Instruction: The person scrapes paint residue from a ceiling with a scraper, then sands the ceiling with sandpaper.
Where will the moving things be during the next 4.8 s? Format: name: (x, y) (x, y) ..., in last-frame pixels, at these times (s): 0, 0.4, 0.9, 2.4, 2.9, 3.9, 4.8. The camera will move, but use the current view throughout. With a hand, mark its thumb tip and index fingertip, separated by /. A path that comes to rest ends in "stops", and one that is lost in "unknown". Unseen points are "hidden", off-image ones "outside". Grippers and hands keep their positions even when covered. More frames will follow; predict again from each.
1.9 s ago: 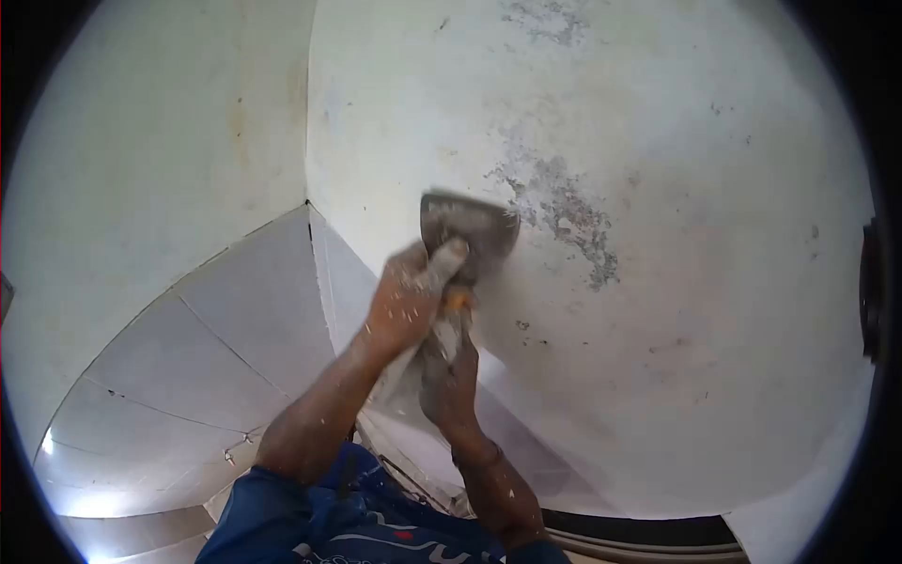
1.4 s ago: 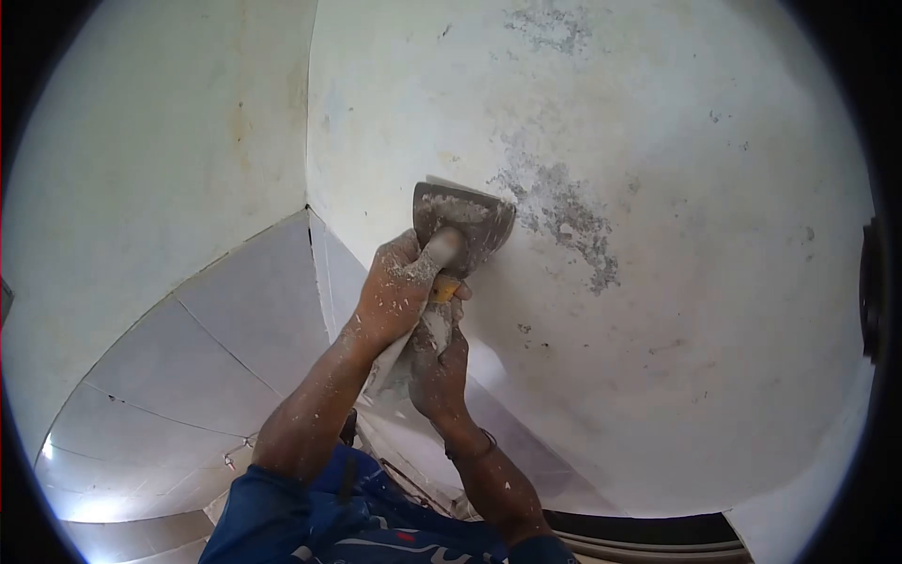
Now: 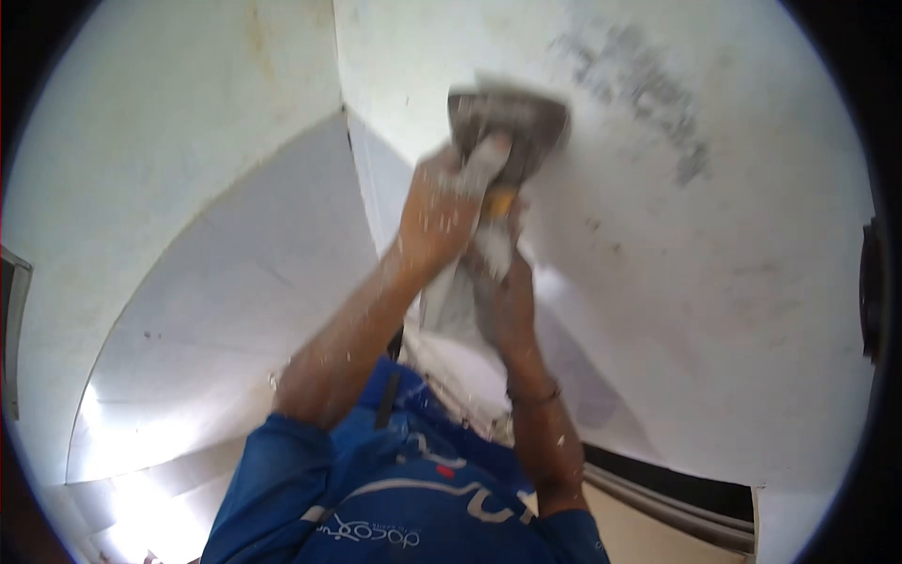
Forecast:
metal scraper with yellow handle: (503, 169) (507, 174) (528, 160) (541, 149) (529, 132) (542, 165) (556, 173)
white and blue sandpaper sheet: (457, 293) (449, 291) (476, 279) (492, 297) (474, 282) (482, 319) (494, 316)
left hand: (504, 137)/(503, 153) (512, 135)/(513, 158) (526, 122)/(533, 146) (561, 142)/(553, 122) (524, 95)/(544, 135) (536, 105)/(552, 138) (559, 120)/(565, 142)
right hand: (466, 241)/(468, 221) (470, 238)/(465, 223) (496, 236)/(505, 210) (515, 230)/(528, 215) (501, 214)/(517, 207) (502, 230)/(509, 215) (519, 240)/(523, 212)

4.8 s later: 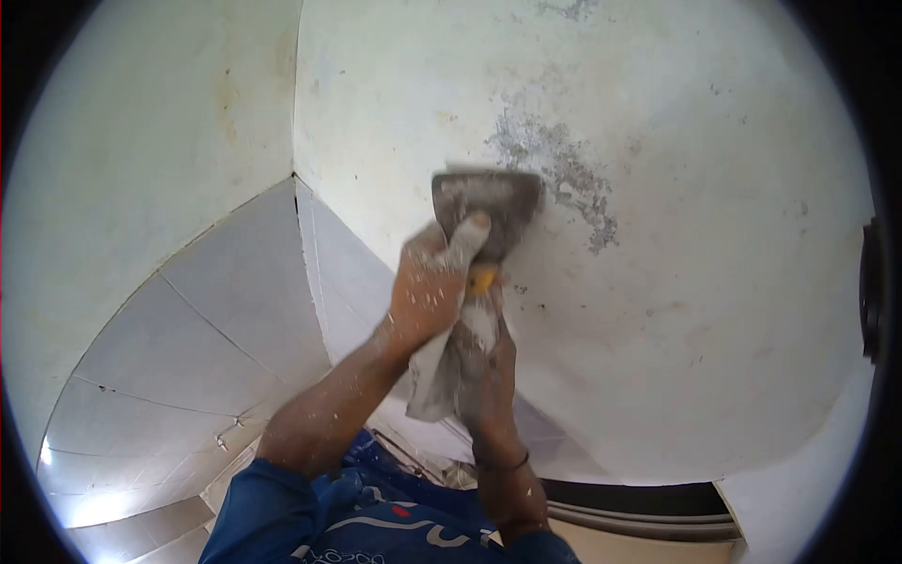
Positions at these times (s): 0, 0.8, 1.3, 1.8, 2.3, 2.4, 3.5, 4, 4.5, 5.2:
metal scraper with yellow handle: (485, 250) (489, 235) (481, 217) (276, 310) (302, 348) (323, 349) (353, 356) (335, 332) (384, 363) (350, 363)
white and blue sandpaper sheet: (438, 371) (441, 358) (428, 347) (488, 426) (480, 443) (538, 456) (574, 3) (523, 266) (843, 187) (685, 247)
left hand: (487, 208)/(493, 221) (491, 201)/(495, 218) (482, 196)/(486, 212) (280, 308)/(273, 307) (307, 359)/(304, 354) (327, 357)/(326, 353) (353, 374)/(368, 335) (337, 356)/(345, 326) (379, 372)/(384, 329) (362, 413)/(342, 358)
right hand: (456, 307)/(458, 282) (457, 306)/(463, 285) (451, 298)/(453, 280) (480, 436)/(496, 412) (479, 443)/(489, 442) (529, 457)/(540, 442) (597, 36)/outside (627, 221)/(604, 160) (735, 218)/(745, 158) (664, 283)/(678, 219)

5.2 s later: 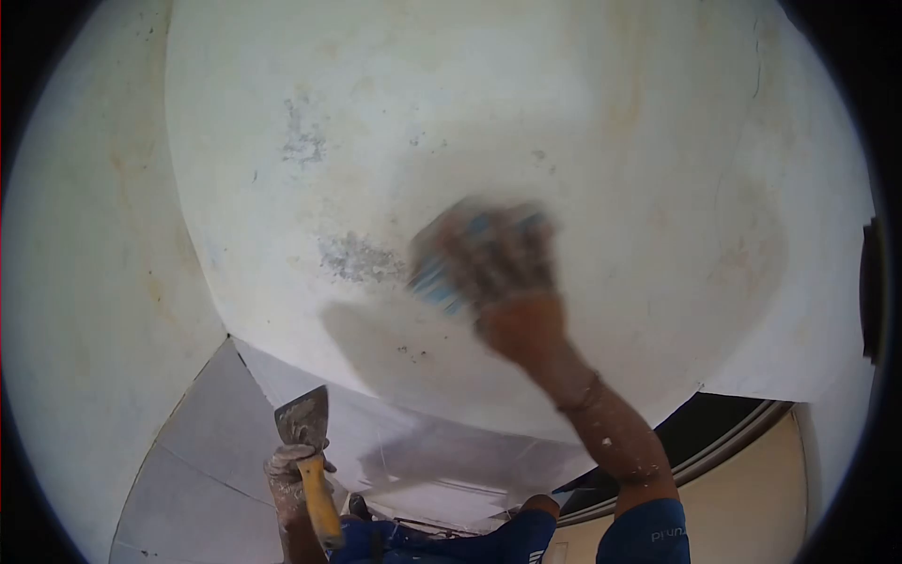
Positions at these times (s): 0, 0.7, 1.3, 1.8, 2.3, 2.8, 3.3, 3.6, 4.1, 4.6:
metal scraper with yellow handle: (309, 450) (279, 264) (366, 196) (364, 209) (365, 209) (435, 203) (370, 240) (356, 240) (370, 240) (371, 236)
white and blue sandpaper sheet: (474, 254) (616, 261) (595, 233) (626, 227) (628, 225) (645, 235) (646, 251) (628, 229) (610, 223) (608, 225)
left hand: (332, 482)/(302, 448) (268, 278)/(256, 253) (357, 190)/(339, 173) (358, 193)/(339, 180) (374, 195)/(352, 180) (438, 193)/(415, 176) (385, 228)/(360, 211) (358, 230)/(336, 217) (402, 228)/(382, 214) (373, 221)/(354, 208)
right hand: (478, 287)/(450, 241) (594, 285)/(597, 236) (572, 258)/(573, 211) (586, 257)/(593, 213) (591, 252)/(597, 209) (612, 261)/(614, 219) (621, 277)/(616, 236) (590, 257)/(588, 215) (573, 250)/(569, 209) (578, 256)/(576, 210)

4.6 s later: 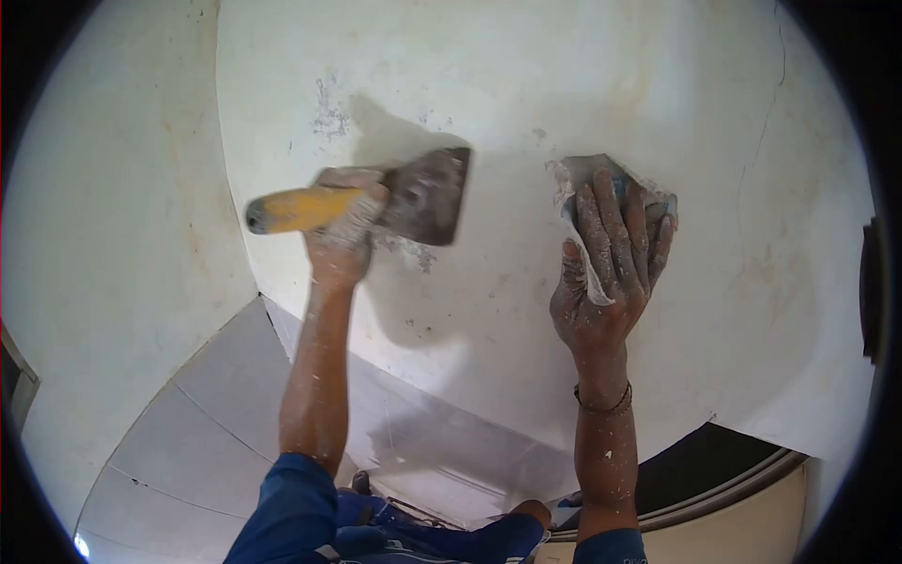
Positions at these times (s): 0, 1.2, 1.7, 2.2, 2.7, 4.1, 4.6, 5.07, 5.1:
metal scraper with yellow handle: (374, 203) (362, 210) (356, 211) (378, 213) (380, 212) (332, 207) (312, 192) (289, 181) (296, 181)
white and blue sandpaper sheet: (610, 211) (611, 218) (613, 221) (612, 219) (610, 218) (559, 192) (517, 177) hidden hidden
left hand: (375, 188)/(361, 176) (371, 198)/(353, 185) (368, 201)/(353, 188) (380, 206)/(361, 189) (381, 198)/(363, 186) (331, 197)/(321, 187) (308, 180)/(304, 175) (290, 167)/(280, 163) (295, 168)/(284, 163)

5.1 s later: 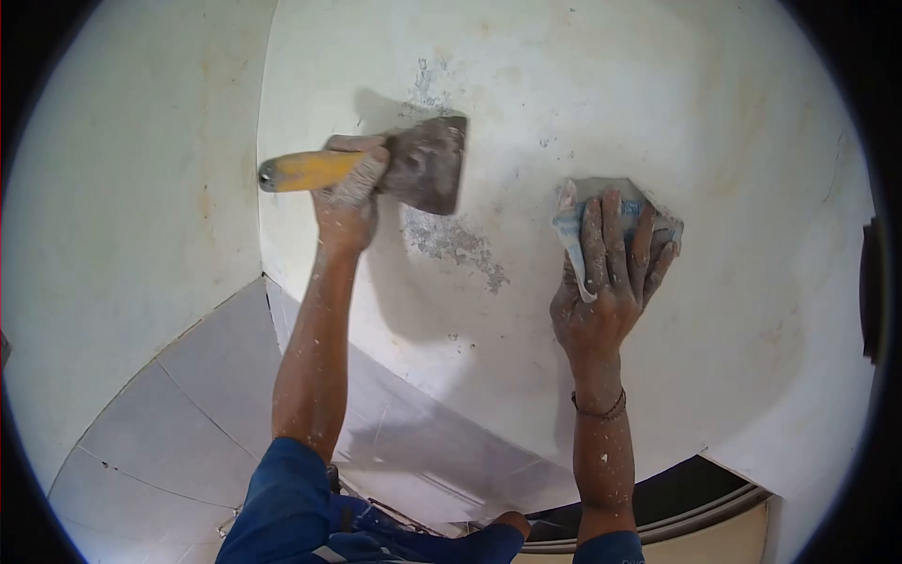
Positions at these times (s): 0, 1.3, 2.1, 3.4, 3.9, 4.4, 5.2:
metal scraper with yellow handle: (376, 166) (364, 127) (399, 99) (300, 231) (304, 231) (317, 216) (310, 216)
white and blue sandpaper sheet: hidden hidden (612, 140) (479, 56) (425, 199) outside (452, 250)
left hand: (381, 152)/(364, 141) (364, 114)/(358, 107) (408, 82)/(398, 73) (297, 223)/(287, 216) (299, 228)/(287, 219) (316, 211)/(303, 197) (305, 210)/(298, 199)

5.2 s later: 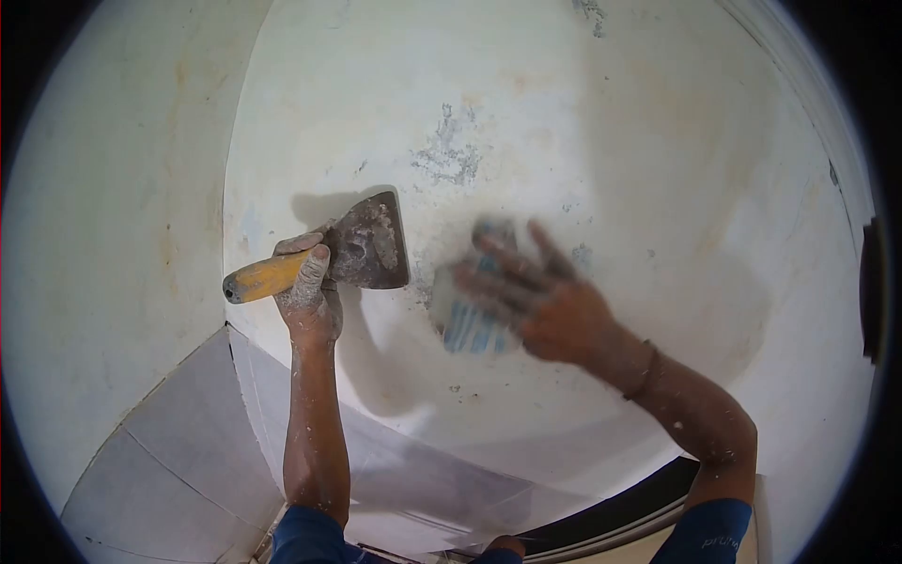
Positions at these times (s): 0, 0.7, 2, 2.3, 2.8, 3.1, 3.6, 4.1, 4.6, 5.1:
metal scraper with yellow handle: (324, 259) (322, 262) (320, 274) (298, 277) (281, 295) (293, 295) (315, 293) (315, 296) (313, 300) (351, 325)
white and blue sandpaper sheet: (476, 289) (477, 116) (483, 142) (437, 250) (450, 167) (486, 292) (453, 277) (479, 299) (512, 194) (496, 384)
left hand: (321, 254)/(307, 241) (323, 252)/(309, 242) (322, 265)/(309, 253) (294, 270)/(282, 261) (275, 287)/(265, 278) (290, 286)/(279, 275) (309, 285)/(299, 276) (307, 288)/(294, 278) (309, 293)/(295, 283) (343, 320)/(328, 306)
right hand: (505, 306)/(468, 275) (504, 169)/(469, 125) (494, 181)/(471, 144) (454, 277)/(425, 243) (479, 194)/(428, 176) (510, 295)/(469, 269) (477, 305)/(452, 268) (497, 310)/(477, 277) (494, 240)/(512, 185) (510, 394)/(501, 363)

